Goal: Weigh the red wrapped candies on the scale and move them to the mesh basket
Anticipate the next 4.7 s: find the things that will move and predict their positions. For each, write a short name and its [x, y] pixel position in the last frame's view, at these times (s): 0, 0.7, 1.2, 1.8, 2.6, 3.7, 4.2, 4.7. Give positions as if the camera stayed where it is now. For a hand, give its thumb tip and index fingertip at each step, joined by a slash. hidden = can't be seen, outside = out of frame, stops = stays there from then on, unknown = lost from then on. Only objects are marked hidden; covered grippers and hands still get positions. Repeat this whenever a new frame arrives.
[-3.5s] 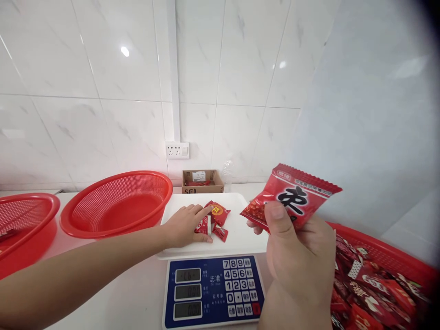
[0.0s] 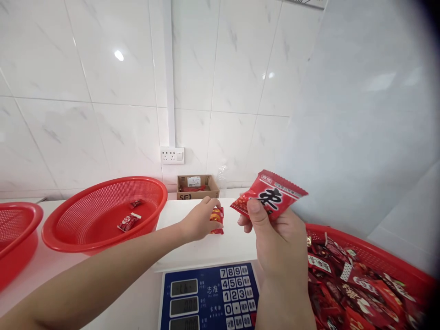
red jujube packet with black character: [269, 198] [210, 196] [212, 190] [217, 193] [234, 193] [238, 189] [208, 195] [205, 191]
red packet with gold emblem: hidden [181, 214] [194, 214] [189, 221] [191, 214] [201, 214] [186, 217] [183, 223]
right hand: [245, 196]/[243, 210] [202, 205]/[195, 194] [215, 201]/[198, 201] [203, 207]/[200, 208] [225, 196]/[227, 202] [222, 196]/[221, 200] [195, 205]/[191, 213] [197, 200]/[189, 197]

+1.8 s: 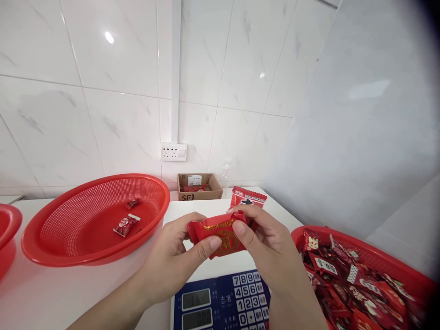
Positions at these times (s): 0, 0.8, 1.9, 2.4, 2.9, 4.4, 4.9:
red jujube packet with black character: [247, 201] [267, 201] [276, 197] [237, 203] [234, 198] [244, 207] [252, 205]
red packet with gold emblem: [218, 235] [218, 224] [232, 226] [213, 230] [210, 236] [200, 220] [210, 217]
left hand: [222, 232]/[217, 241] [207, 213]/[210, 215] [242, 247]/[238, 278] [204, 213]/[215, 208] [204, 215]/[211, 210] [198, 219]/[207, 196] [208, 223]/[210, 194]
right hand: [232, 217]/[225, 217] [258, 204]/[257, 211] [258, 205]/[251, 208] [224, 215]/[216, 223] [226, 209]/[212, 204] [187, 250]/[214, 199] [199, 232]/[219, 195]

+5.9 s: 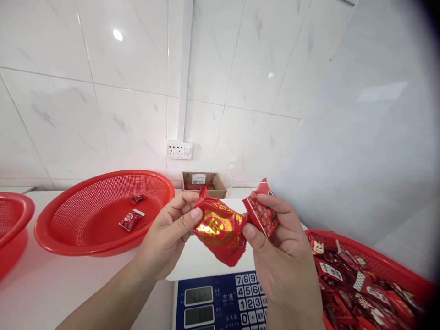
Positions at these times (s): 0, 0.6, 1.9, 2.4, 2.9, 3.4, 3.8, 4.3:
red jujube packet with black character: [263, 211] [265, 210] [255, 206] [260, 207] [262, 208] [249, 204] [245, 208] [258, 203]
red packet with gold emblem: [218, 227] [217, 228] [211, 228] [214, 230] [214, 234] [207, 218] [215, 226] [221, 235]
left hand: [204, 206]/[203, 201] [202, 202]/[196, 202] [218, 261]/[187, 183] [217, 275]/[199, 182] [216, 289]/[203, 183] [219, 234]/[197, 180] [220, 236]/[206, 190] [211, 216]/[221, 206]
right hand: [244, 220]/[254, 200] [245, 215]/[258, 197] [211, 264]/[240, 205] [208, 260]/[237, 207] [213, 263]/[241, 211] [220, 237]/[223, 202] [218, 239]/[218, 221] [237, 216]/[229, 216]

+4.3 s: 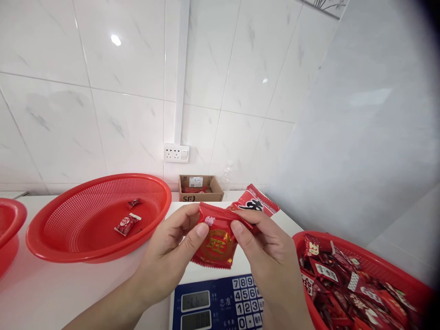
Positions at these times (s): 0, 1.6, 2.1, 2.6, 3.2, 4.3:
red jujube packet with black character: [253, 205] [243, 209] [259, 197] [272, 197] [268, 198] [242, 201]
red packet with gold emblem: [217, 237] [208, 243] [226, 218] [242, 218] [233, 225] [233, 244]
left hand: [207, 219]/[218, 208] [206, 220]/[211, 225] unknown
right hand: [233, 219]/[225, 219] [223, 226]/[215, 227] [232, 205]/[232, 208] [251, 200]/[247, 212] [252, 200]/[251, 223] [240, 203]/[237, 224]

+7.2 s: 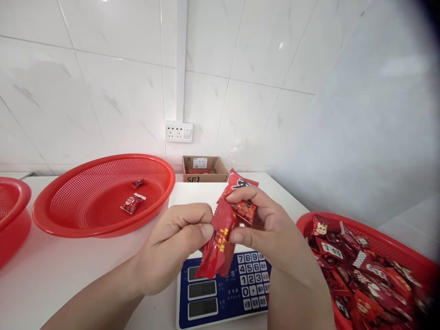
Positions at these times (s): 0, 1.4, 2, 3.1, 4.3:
red jujube packet with black character: [239, 195] [266, 201] [265, 202] [254, 194] [288, 179]
red packet with gold emblem: [220, 238] [219, 230] [224, 241] [218, 233] [232, 186]
left hand: [220, 223]/[201, 249] [244, 244]/[230, 229] [246, 251]/[233, 241] [206, 196]/[211, 209] [210, 196]/[211, 200]
right hand: [224, 233]/[230, 201] [238, 220]/[253, 201] [239, 222]/[257, 203] [229, 231]/[246, 191] [262, 193]/[282, 168]

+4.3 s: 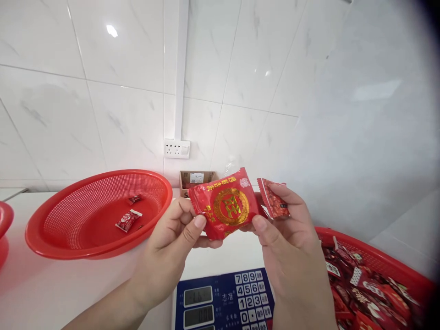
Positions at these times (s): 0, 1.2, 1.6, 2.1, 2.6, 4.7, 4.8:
red jujube packet with black character: [274, 199] [247, 217] [268, 208] [241, 206] [253, 204] [212, 233] [212, 233]
red packet with gold emblem: [226, 205] [219, 196] [221, 218] [217, 216] hidden [106, 237] [106, 237]
left hand: [206, 214]/[207, 219] [218, 217]/[228, 210] [220, 222]/[225, 226] [211, 225]/[210, 217] unknown
right hand: [253, 212]/[269, 188] [225, 236]/[223, 241] [250, 212]/[244, 221] [234, 213]/[239, 183] [244, 211]/[261, 175] outside/[318, 305] outside/[329, 295]

